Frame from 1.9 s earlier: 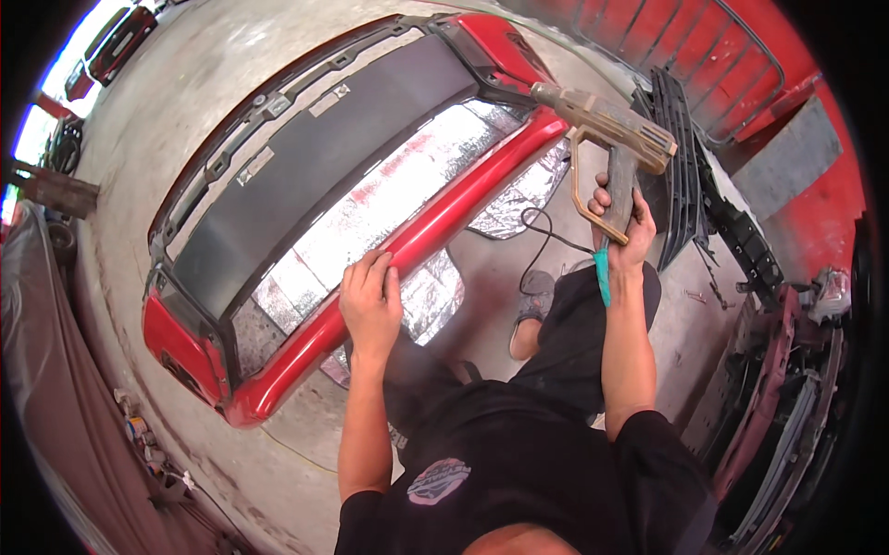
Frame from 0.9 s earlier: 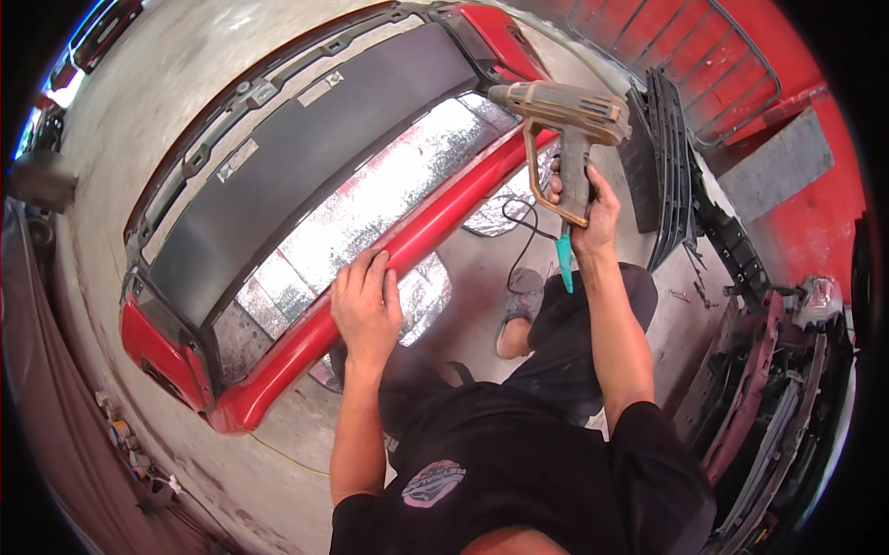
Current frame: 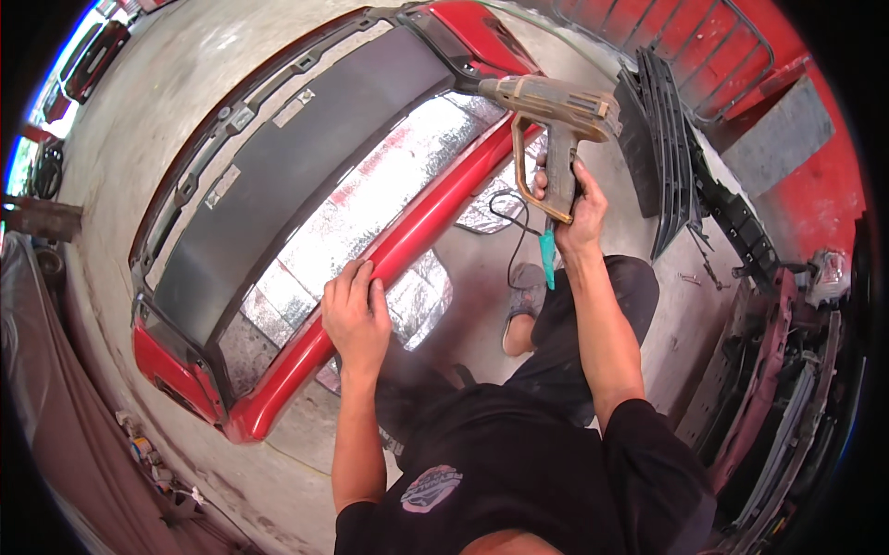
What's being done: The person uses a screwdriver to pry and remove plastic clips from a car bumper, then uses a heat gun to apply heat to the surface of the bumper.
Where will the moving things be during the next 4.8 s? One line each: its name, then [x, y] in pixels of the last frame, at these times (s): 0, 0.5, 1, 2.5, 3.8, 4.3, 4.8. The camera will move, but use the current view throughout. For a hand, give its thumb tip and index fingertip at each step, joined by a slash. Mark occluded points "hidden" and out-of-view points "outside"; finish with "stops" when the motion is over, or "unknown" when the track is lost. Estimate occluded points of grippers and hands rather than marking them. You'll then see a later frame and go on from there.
tan and gray heat gun: [561, 111] [583, 103] [587, 103] [574, 120] [577, 106] [538, 115] [529, 114]
left hand: [376, 283]/[369, 264] [350, 205]/[356, 196] [392, 123]/[396, 117] [350, 155]/[357, 156] [333, 238]/[337, 217] [351, 190]/[360, 184] [348, 172]/[353, 166]
right hand: [580, 164]/[553, 152] [605, 163]/[576, 146] [612, 163]/[579, 149] [582, 169]/[557, 155] [609, 155]/[582, 140] [553, 152]/[528, 146] [535, 151]/[510, 144]

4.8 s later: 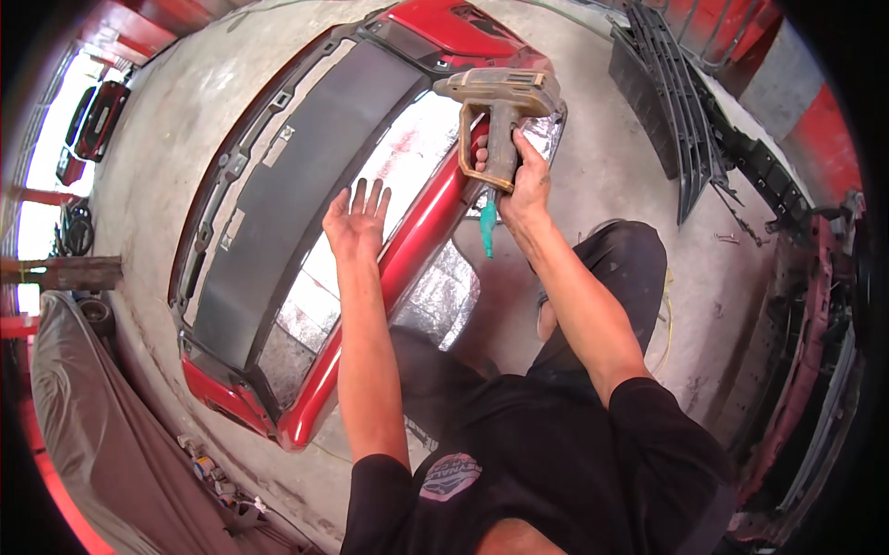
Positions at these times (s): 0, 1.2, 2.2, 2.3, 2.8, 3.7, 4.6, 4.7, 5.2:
tan and gray heat gun: [504, 97] [504, 100] [484, 120] [479, 121] [494, 112] [493, 95] [455, 144] stops
right hand: [519, 133]/[492, 133] [518, 138]/[492, 135] [504, 158]/[475, 161] [502, 159]/[473, 164] [511, 150]/[484, 150] [519, 140]/[509, 126] [510, 156]/[489, 129] stops

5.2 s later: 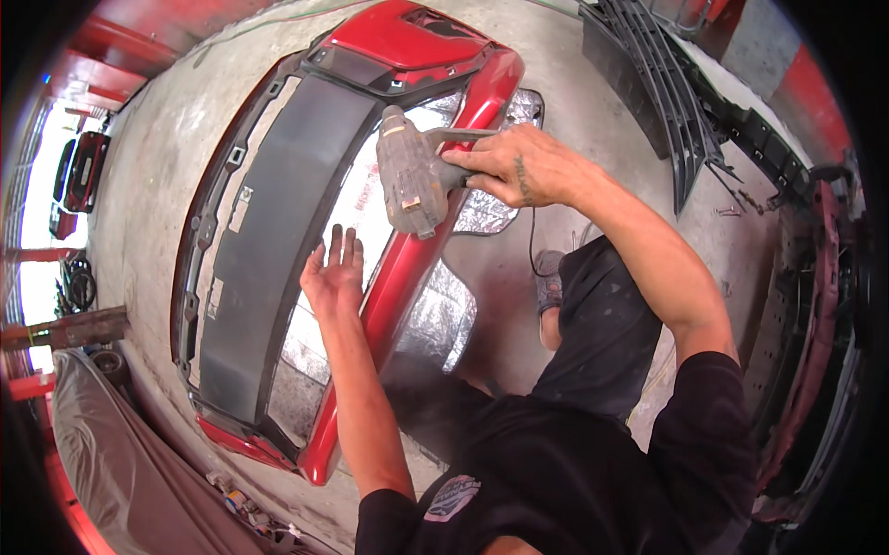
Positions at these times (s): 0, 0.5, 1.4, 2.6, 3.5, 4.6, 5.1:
tan and gray heat gun: [415, 175] [416, 180] [414, 183] [414, 181] [412, 190] [568, 185] [568, 185]
left hand: [321, 246]/[328, 236] [321, 247]/[328, 237] [320, 247]/[329, 237] [322, 246]/[331, 233] [322, 246]/[331, 234] [319, 251]/[321, 241] [280, 154]/[280, 146]
right hand: [478, 183]/[450, 156] [478, 184]/[449, 160] [476, 188]/[448, 165] [475, 188]/[454, 164] [475, 194]/[452, 171] [582, 222]/[585, 199] [581, 110]/[567, 99]

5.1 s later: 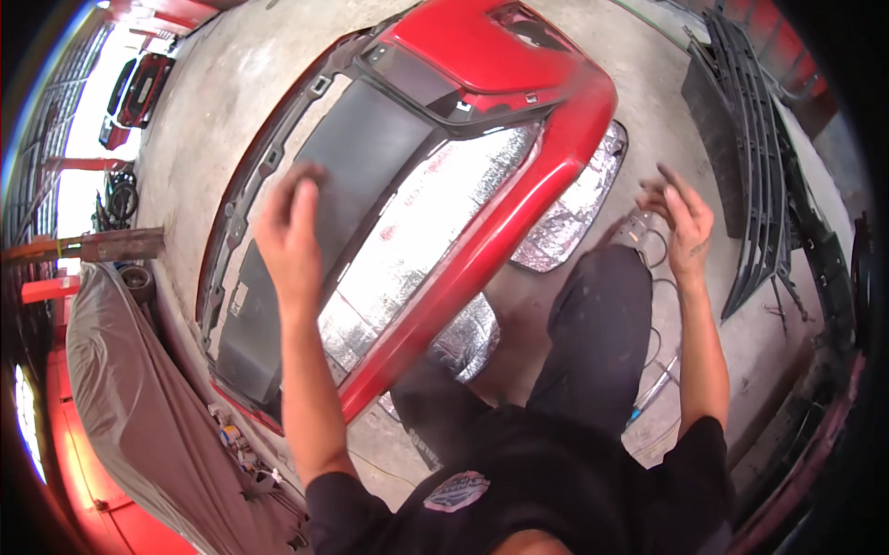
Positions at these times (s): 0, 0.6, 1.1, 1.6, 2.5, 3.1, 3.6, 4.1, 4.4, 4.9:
left hand: [311, 183]/[314, 167] [339, 85]/[333, 99] [352, 92]/[347, 91] [354, 92]/[348, 93] [353, 93]/[347, 92] [353, 92]/[348, 89] [359, 81]/[350, 91] stops
right hand: [669, 191]/[658, 167] [438, 172]/[438, 158] [442, 174]/[438, 156] [443, 175]/[433, 148] [445, 176]/[432, 142] [456, 180]/[450, 161] [473, 166]/[463, 137] [477, 159]/[468, 142] [477, 156]/[471, 145] [479, 155]/[486, 158]

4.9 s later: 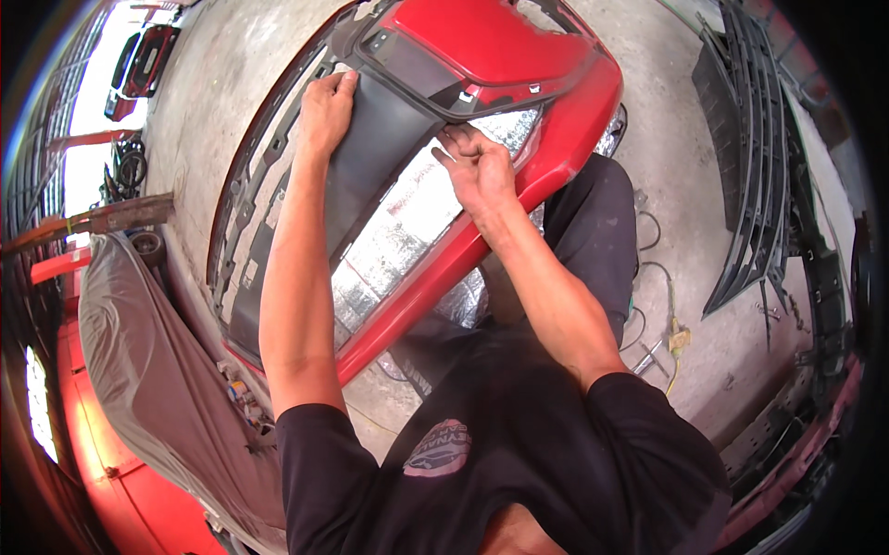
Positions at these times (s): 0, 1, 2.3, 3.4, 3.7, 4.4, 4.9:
right hand: [464, 142]/[470, 145] [463, 143]/[470, 145] [460, 157]/[465, 154] [445, 154]/[431, 132] [460, 156]/[453, 145] [471, 144]/[464, 132] [481, 135]/[467, 119]

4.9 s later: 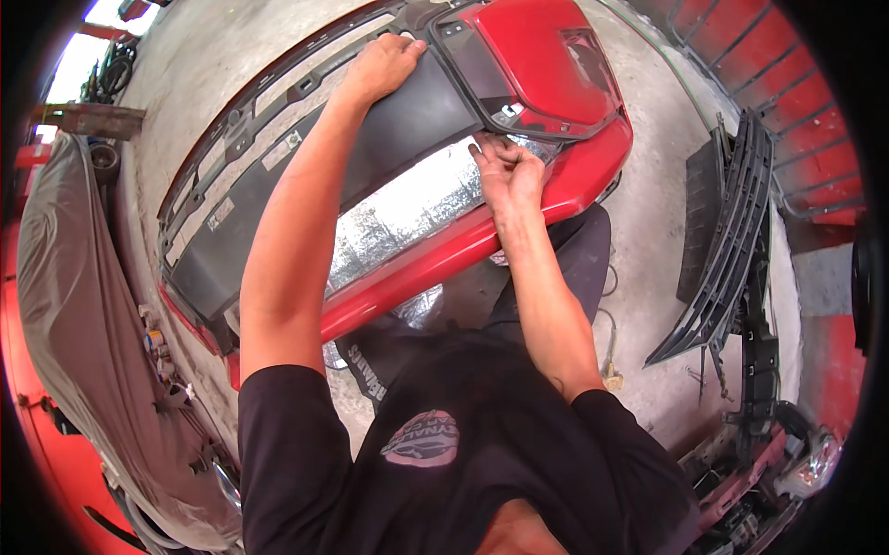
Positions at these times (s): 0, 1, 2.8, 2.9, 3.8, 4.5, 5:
left hand: [421, 43]/[414, 49] [419, 42]/[410, 50] [407, 43]/[395, 44] [406, 45]/[393, 44] [471, 141]/[467, 126] [486, 151]/[481, 118] [446, 119]/[479, 132]
right hand: [505, 151]/[493, 132] [512, 143]/[492, 127] [554, 162]/[562, 134] [553, 163]/[558, 135] [500, 56]/[499, 25] [411, 31]/[417, 6] [426, 34]/[423, 10]

